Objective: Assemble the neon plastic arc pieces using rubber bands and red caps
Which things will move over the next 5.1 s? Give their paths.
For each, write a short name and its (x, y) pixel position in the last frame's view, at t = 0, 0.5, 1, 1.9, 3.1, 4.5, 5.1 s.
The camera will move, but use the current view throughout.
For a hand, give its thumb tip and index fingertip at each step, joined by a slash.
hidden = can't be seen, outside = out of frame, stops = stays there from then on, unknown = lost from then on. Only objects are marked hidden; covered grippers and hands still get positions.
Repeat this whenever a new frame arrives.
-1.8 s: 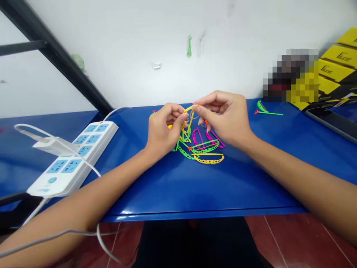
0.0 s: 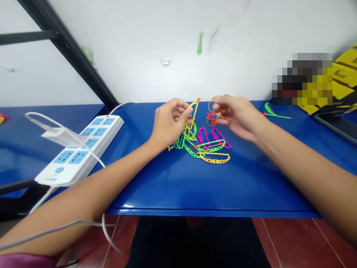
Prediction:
tan rubber band: (211, 103) (220, 99) (210, 100) hidden hidden hidden hidden
left hand: (194, 110)/(190, 111) (194, 111)/(191, 112) (197, 111)/(193, 113) (201, 115)/(202, 103) (199, 113)/(204, 103) (198, 111)/(199, 104) (195, 109)/(197, 100)
right hand: (209, 99)/(218, 107) (210, 91)/(221, 104) (207, 99)/(201, 95) (196, 117)/(200, 112) (198, 116)/(199, 113) (196, 114)/(201, 117) (197, 113)/(198, 115)

